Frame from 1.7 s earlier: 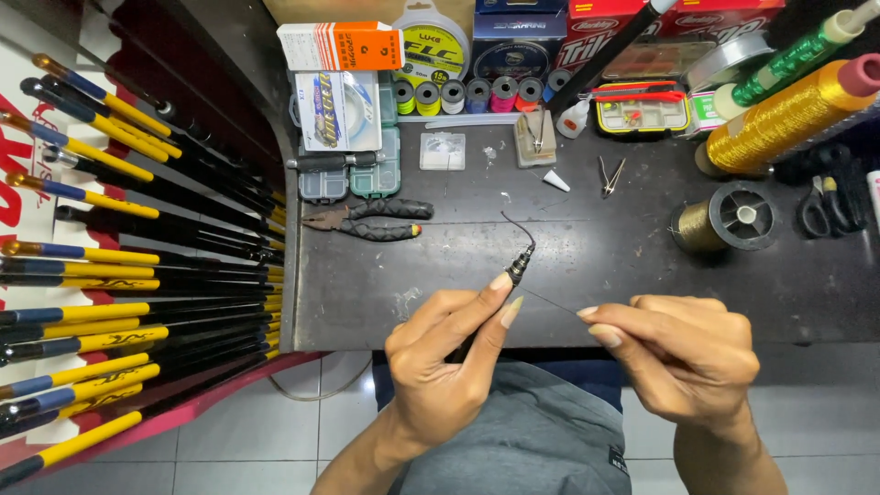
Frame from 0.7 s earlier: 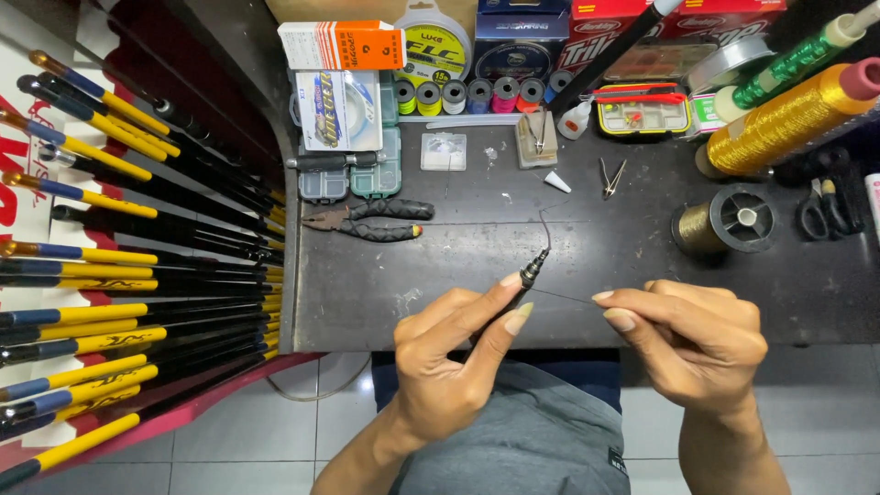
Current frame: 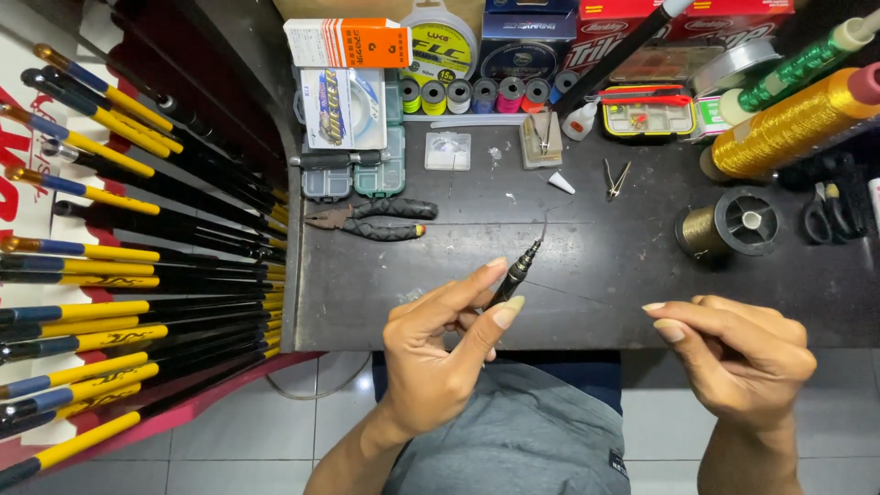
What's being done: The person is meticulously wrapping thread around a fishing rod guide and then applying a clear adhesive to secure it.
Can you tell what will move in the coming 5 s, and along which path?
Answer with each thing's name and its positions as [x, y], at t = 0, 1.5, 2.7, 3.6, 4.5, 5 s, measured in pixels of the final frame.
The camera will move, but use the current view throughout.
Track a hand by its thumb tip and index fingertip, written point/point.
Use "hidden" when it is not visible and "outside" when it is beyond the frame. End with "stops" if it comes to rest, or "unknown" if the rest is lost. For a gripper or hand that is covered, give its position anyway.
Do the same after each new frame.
black telescopic fishing rod: [509, 283] [528, 294] [522, 295] [524, 289] [534, 300] [539, 307]
left hand: [515, 315]/[502, 271] [533, 317]/[531, 311] [540, 314]/[524, 290] [527, 313]/[521, 276] [536, 322]/[536, 317] [545, 328]/[539, 324]

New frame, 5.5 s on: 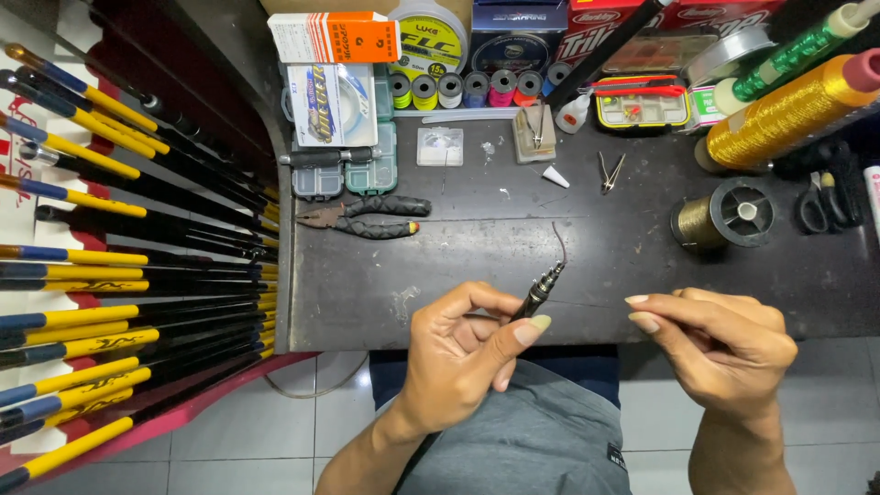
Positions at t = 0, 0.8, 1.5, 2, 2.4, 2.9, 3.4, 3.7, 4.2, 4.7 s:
black telescopic fishing rod: [527, 308] [526, 303] [527, 294] [539, 304] [539, 311] [532, 300] [536, 303] [535, 307] [538, 309] [545, 313]
left hand: [533, 329]/[520, 321] [539, 331]/[526, 305] [538, 318]/[531, 306] [529, 320]/[551, 312] [543, 334]/[533, 324] [527, 320]/[529, 316] [523, 314]/[547, 326] [541, 329]/[532, 322] [553, 338]/[531, 316] [549, 334]/[540, 328]
right hand: [633, 309]/[641, 297] [628, 308]/[633, 295] [625, 313]/[632, 304] [624, 312]/[629, 299] [617, 312]/[624, 302] [649, 319]/[647, 299] [640, 314]/[643, 302] [634, 313]/[638, 300] [636, 325]/[631, 307] [634, 317]/[631, 309]

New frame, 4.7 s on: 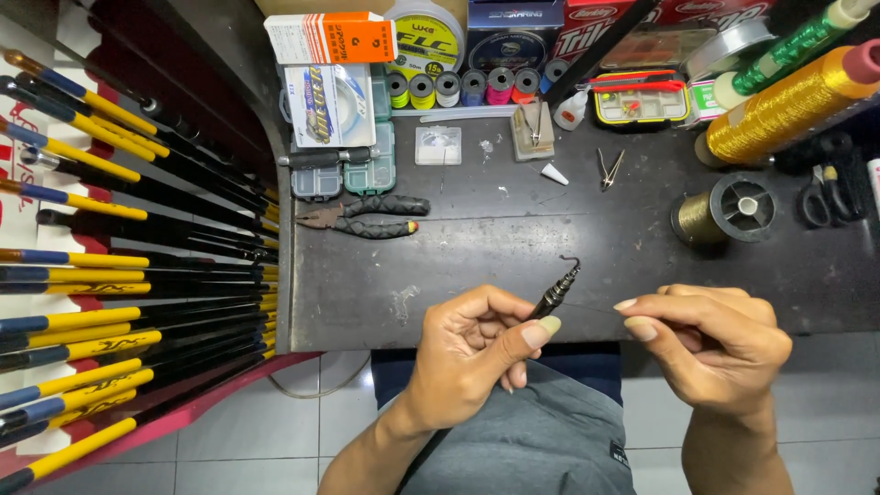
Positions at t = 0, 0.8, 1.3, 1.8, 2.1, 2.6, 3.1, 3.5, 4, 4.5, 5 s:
black telescopic fishing rod: [540, 311] [553, 293] [509, 290] [437, 279] [444, 282] [446, 280] [451, 285] [461, 282] [466, 288] [466, 288] [478, 290]
thin dark wrapping thread: [587, 308] [587, 301] [564, 284] [529, 273] [526, 281] [527, 273] [497, 294] [498, 291] [499, 293] [489, 297] [537, 286]
left hand: [544, 332]/[535, 326] [548, 317]/[546, 289] [506, 309]/[504, 287] [443, 300]/[431, 278] [447, 298]/[438, 279] [453, 298]/[441, 276] [455, 302]/[446, 280] [461, 299]/[458, 277] [468, 304]/[461, 279] [468, 306]/[461, 282] [480, 313]/[474, 288]
right hand: [630, 314]/[626, 306] [620, 307]/[619, 298] [617, 285]/[614, 283] [623, 246]/[624, 246] [607, 253]/[618, 256] [626, 224]/[620, 242] [596, 254]/[580, 214] [527, 298]/[522, 291] [539, 274]/[548, 241] [512, 332]/[493, 303] [588, 282]/[592, 289]

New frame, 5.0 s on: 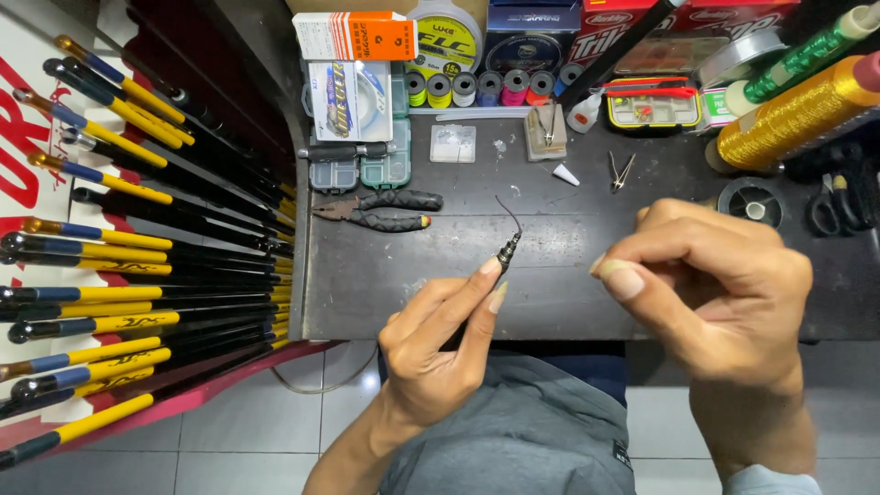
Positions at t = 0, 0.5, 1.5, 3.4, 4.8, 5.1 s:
black telescopic fishing rod: [495, 272] [534, 292] [496, 272] [504, 264] [494, 279] [496, 286]
thin dark wrapping thread: [554, 267] [527, 235] [585, 260] [571, 216] [543, 218] [529, 217]
left hand: [496, 295]/[492, 269] [530, 313]/[530, 288] [498, 292]/[492, 267] [500, 286]/[497, 260] [495, 301]/[487, 274] [495, 307]/[488, 284]
right hand: [604, 263]/[607, 271] [515, 182]/[519, 194] [687, 270]/[671, 256] unknown

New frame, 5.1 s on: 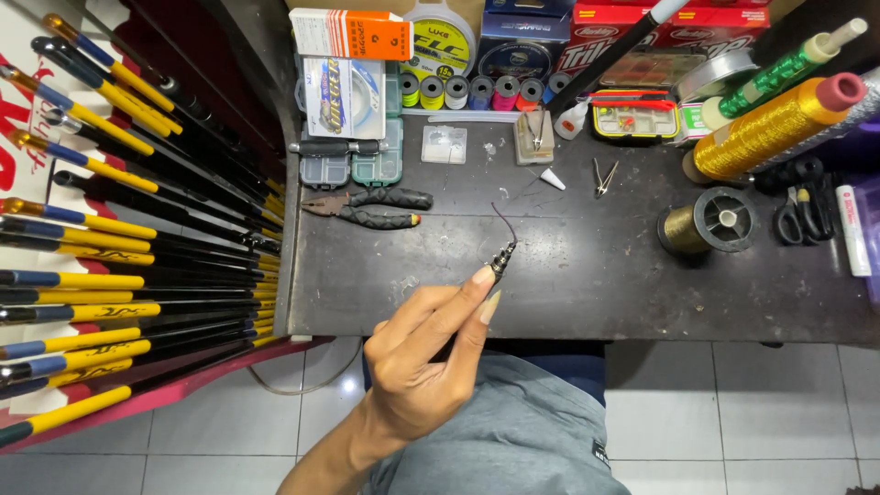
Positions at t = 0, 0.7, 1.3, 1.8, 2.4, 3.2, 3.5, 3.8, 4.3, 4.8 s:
black telescopic fishing rod: [490, 279] [503, 277] [509, 273] [518, 274] [527, 266] [527, 272] [523, 275] stops
thin dark wrapping thread: [523, 213] [521, 219] [527, 240] [525, 239] [545, 242] [556, 250] [554, 260] [551, 259] [551, 262] [555, 266]
left hand: [487, 300]/[482, 277] [501, 298]/[499, 272] [505, 290]/[505, 266] [511, 291]/[514, 267] [520, 282]/[524, 261] [523, 295]/[523, 266] [521, 304]/[521, 265] [517, 299]/[517, 257] [513, 299]/[512, 248] [530, 302]/[515, 298]
right hand: outside/[645, 15] [558, 278]/[541, 238] [555, 300]/[549, 298] [571, 261]/[491, 255] [574, 252]/[562, 252] [590, 279]/[598, 182] [593, 272]/[602, 172] [591, 275]/[598, 175] stops

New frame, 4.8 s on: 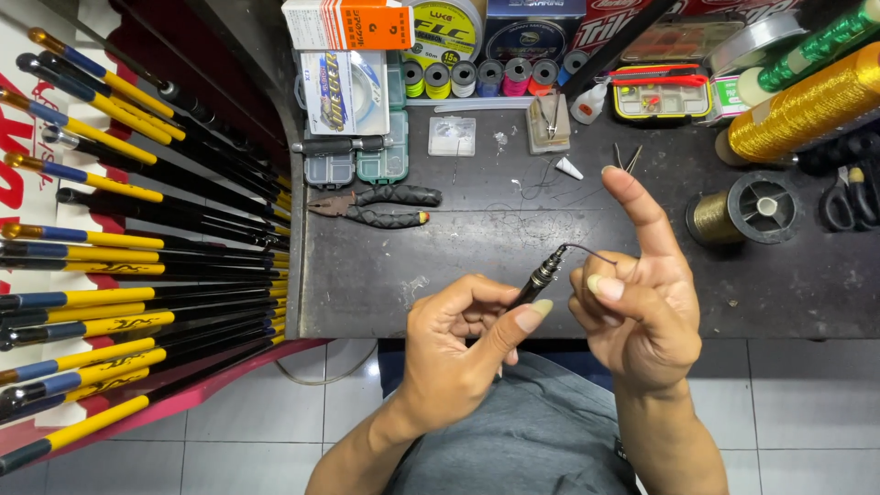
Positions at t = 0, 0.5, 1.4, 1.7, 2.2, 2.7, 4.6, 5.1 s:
black telescopic fishing rod: [529, 290] [535, 289] [538, 285] [538, 283] [540, 282] [547, 284] [535, 286] [540, 289]
thin dark wrapping thread: [567, 275] [567, 275] [570, 274] [570, 273] [573, 274] [577, 275] [519, 235] [524, 234]
left hand: [539, 316]/[524, 310] [546, 316]/[527, 304] [538, 306]/[545, 290] [538, 301]/[534, 302] [551, 305]/[538, 301] [560, 304]/[541, 267] [533, 303]/[527, 280] [535, 307]/[533, 283]
right hand: [605, 285]/[613, 174] [601, 281]/[607, 177] [599, 275]/[612, 180] [601, 274]/[612, 185] [606, 272]/[615, 192] [601, 271]/[610, 195] unknown

